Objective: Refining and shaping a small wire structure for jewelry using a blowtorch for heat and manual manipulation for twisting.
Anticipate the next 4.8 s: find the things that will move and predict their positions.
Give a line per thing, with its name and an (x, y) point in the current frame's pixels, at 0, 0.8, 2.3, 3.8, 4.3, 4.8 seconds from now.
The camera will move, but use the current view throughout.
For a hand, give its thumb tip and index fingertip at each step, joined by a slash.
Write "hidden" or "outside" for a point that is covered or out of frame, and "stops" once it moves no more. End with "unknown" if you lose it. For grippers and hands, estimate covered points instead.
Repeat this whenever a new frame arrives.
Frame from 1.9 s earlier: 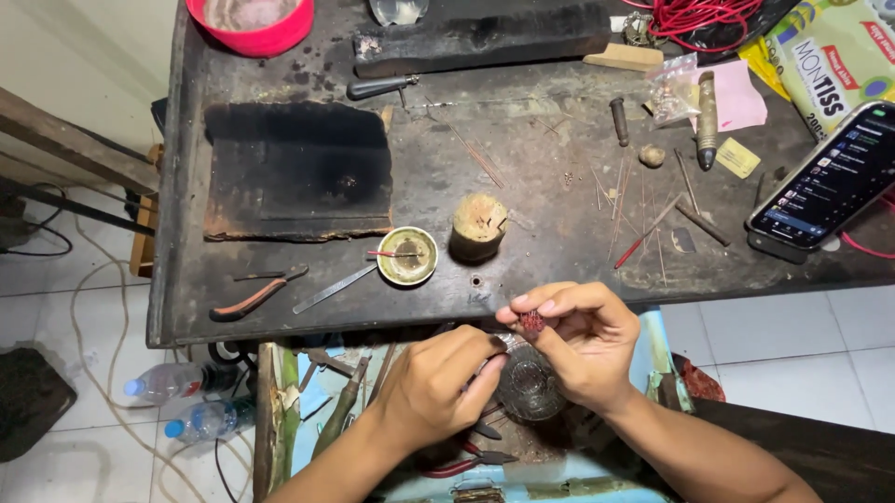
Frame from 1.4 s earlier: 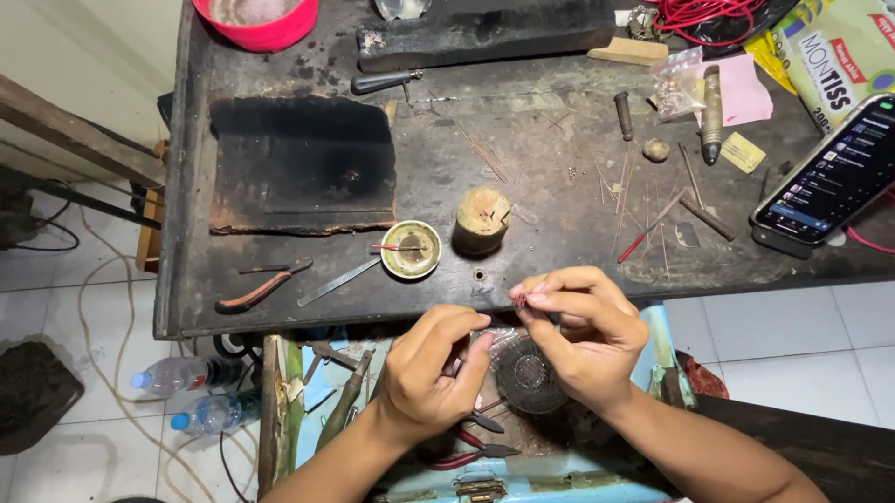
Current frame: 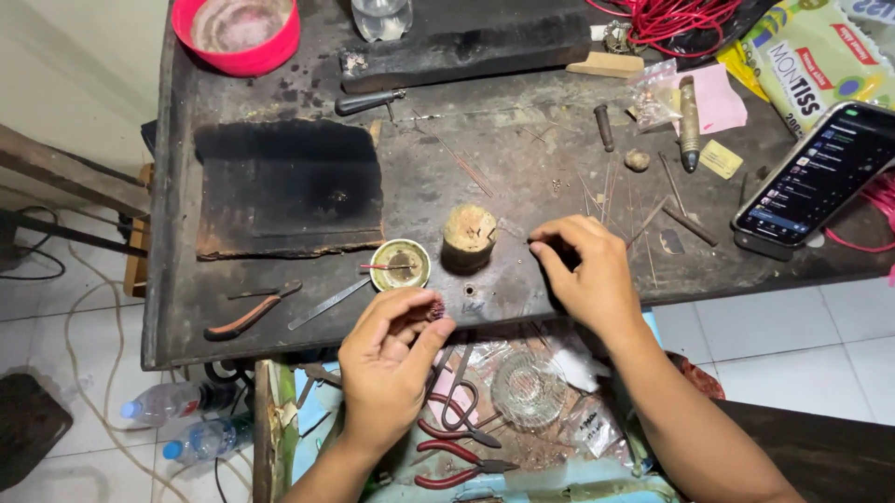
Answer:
small reddish copper wire ornament: (436, 310) (464, 337) (478, 337) (482, 366) stops
left hand: (444, 331)/(432, 298) (462, 356)/(465, 327) (475, 357)/(480, 329) (476, 384)/(480, 351) (482, 393)/(484, 363) (479, 390)/(482, 363)
right hand: (540, 248)/(538, 239) (511, 354)/(505, 345) (542, 373)/(541, 361) (530, 385)/(539, 354) (529, 382)/(531, 360) (531, 382)/(530, 367)

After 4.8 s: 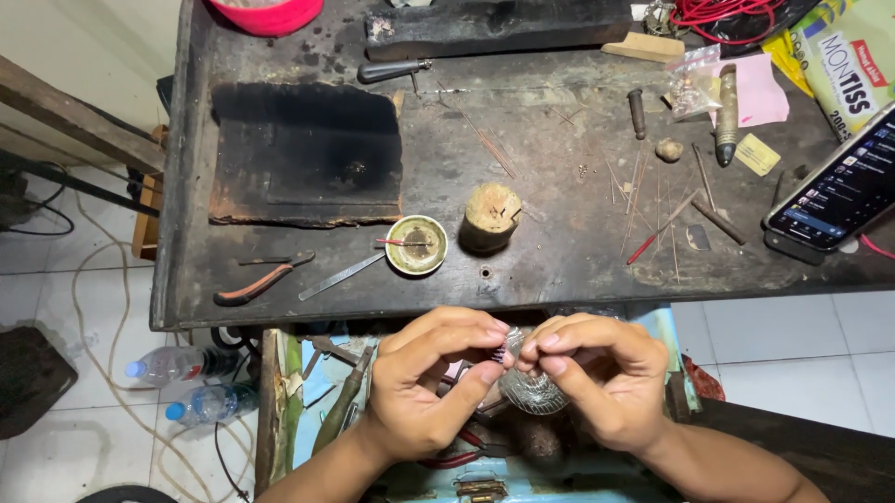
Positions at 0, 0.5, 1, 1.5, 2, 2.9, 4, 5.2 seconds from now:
small reddish copper wire ornament: (499, 354) (499, 353) (505, 356) (507, 355) (505, 346) (501, 343) (501, 335) (503, 333)
left hand: (493, 371)/(499, 343) (496, 370)/(499, 342) (495, 371)/(498, 343) (500, 374)/(501, 343) (493, 365)/(498, 335) (494, 363)/(495, 333) (491, 353)/(499, 330) (493, 353)/(501, 335)
right hand: (546, 366)/(547, 351) (536, 368)/(535, 362) (527, 378)/(547, 359) (524, 374)/(542, 348) (524, 364)/(537, 337) (515, 362)/(532, 338) (520, 351)/(532, 325) (519, 354)/(529, 327)

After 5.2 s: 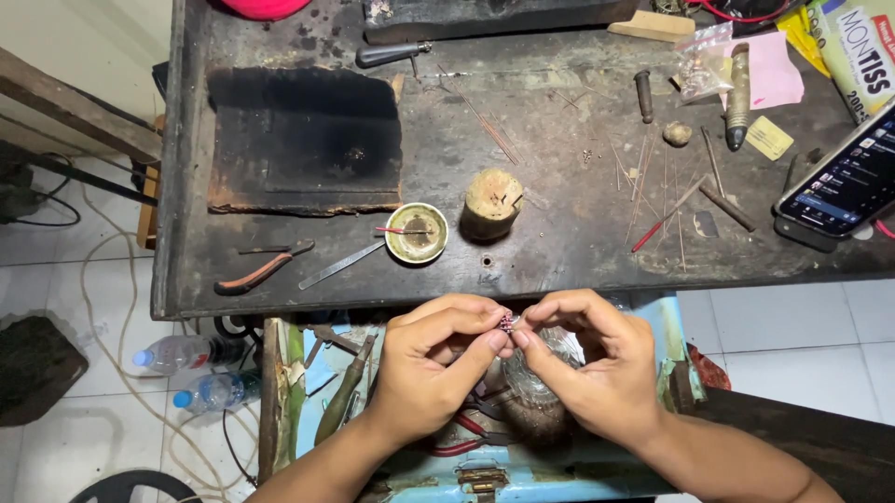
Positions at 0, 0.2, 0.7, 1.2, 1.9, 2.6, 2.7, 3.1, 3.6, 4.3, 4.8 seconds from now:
small reddish copper wire ornament: (506, 324) (504, 327) (502, 323) (485, 308) (450, 286) (499, 334) stops
left hand: (496, 344)/(504, 326) (497, 348)/(500, 333) (495, 341)/(493, 327) (481, 328)/(481, 315) (443, 289)/(446, 279) (485, 344)/(486, 332) (487, 350)/(487, 337) (490, 360)/(491, 347) stops
right hand: (523, 345)/(533, 318) (522, 349)/(533, 322) (516, 344)/(527, 318) (588, 246)/(604, 221) (513, 302)/(511, 296) (526, 360)/(523, 347) (527, 367)/(525, 354) (521, 362)/(524, 348) (518, 361)/(521, 352) (519, 359)/(521, 350) (513, 363)/(516, 357)

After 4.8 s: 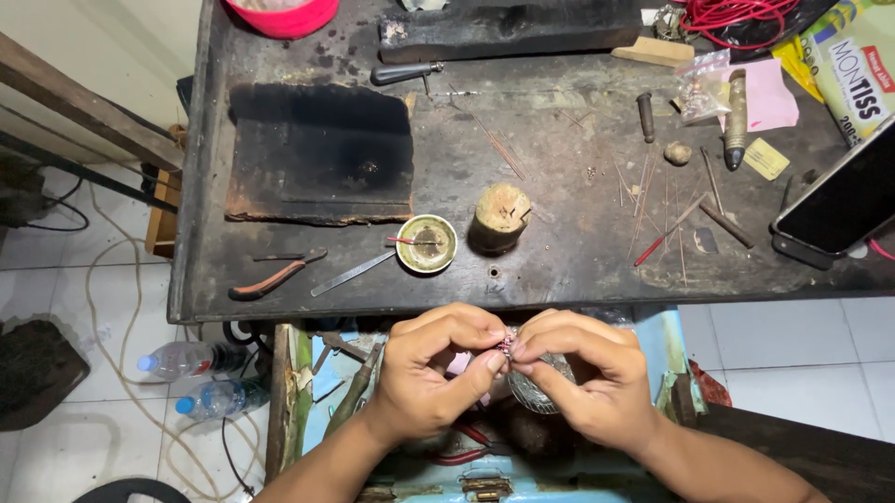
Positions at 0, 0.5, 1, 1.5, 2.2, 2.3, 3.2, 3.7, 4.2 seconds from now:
small reddish copper wire ornament: (506, 345) (507, 346) (502, 345) (505, 348) (502, 345) (502, 343) (458, 303) (463, 302) (490, 319)
left hand: (494, 366)/(494, 350) (489, 367)/(491, 354) (484, 364)/(487, 354) (488, 367)/(486, 360) (485, 362)/(485, 360) (484, 362)/(483, 360) (444, 313)/(447, 302) (445, 310)/(456, 302) (473, 324)/(483, 318)
right hand: (519, 368)/(522, 361) (522, 367)/(531, 352) (525, 362)/(525, 350) (524, 363)/(526, 354) (521, 359)/(524, 349) (521, 358)/(524, 348) (510, 318)/(509, 290) (520, 313)/(516, 304) (530, 334)/(523, 324)

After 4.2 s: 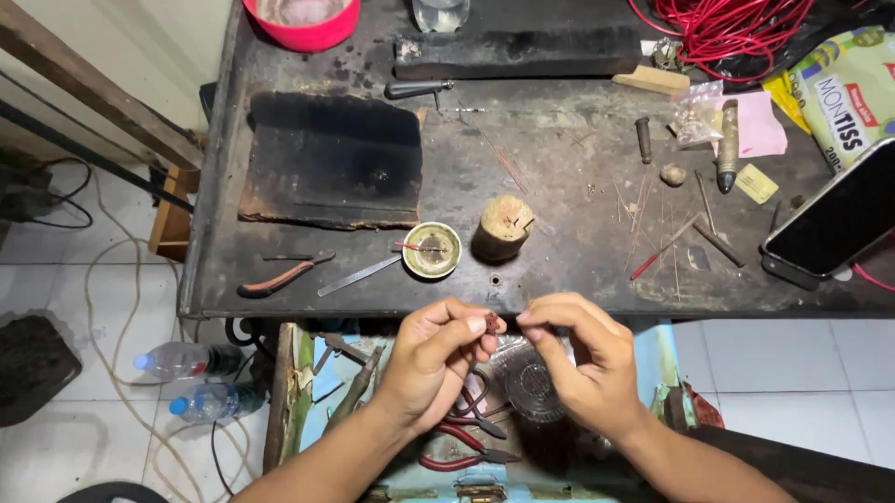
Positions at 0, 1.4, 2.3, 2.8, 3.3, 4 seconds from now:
left hand: (476, 327)/(485, 322) (493, 334)/(498, 328) (491, 334)/(497, 327) stops
right hand: (530, 338)/(523, 327) (518, 339)/(528, 328) (511, 342)/(517, 325) stops

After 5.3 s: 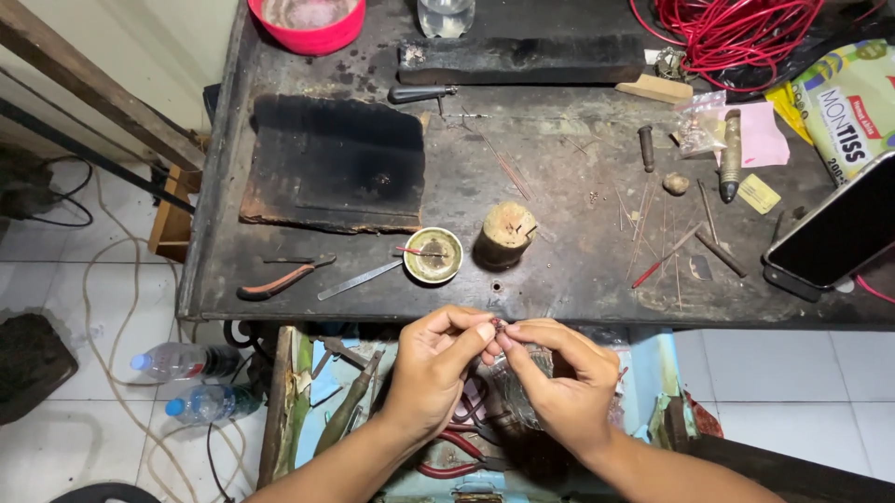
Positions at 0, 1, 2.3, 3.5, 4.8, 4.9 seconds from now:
small reddish copper wire ornament: (498, 326) (495, 323) (492, 322) (493, 322) (540, 274) (538, 275)
left hand: (486, 333)/(494, 326) (484, 334)/(491, 328) (484, 332)/(485, 335) (482, 333)/(486, 328) (527, 283)/(525, 266) (527, 283)/(523, 267)
right hand: (507, 349)/(512, 332) (503, 346)/(510, 332) (505, 341)/(508, 329) (510, 342)/(512, 328) (538, 292)/(556, 272) (538, 294)/(555, 275)

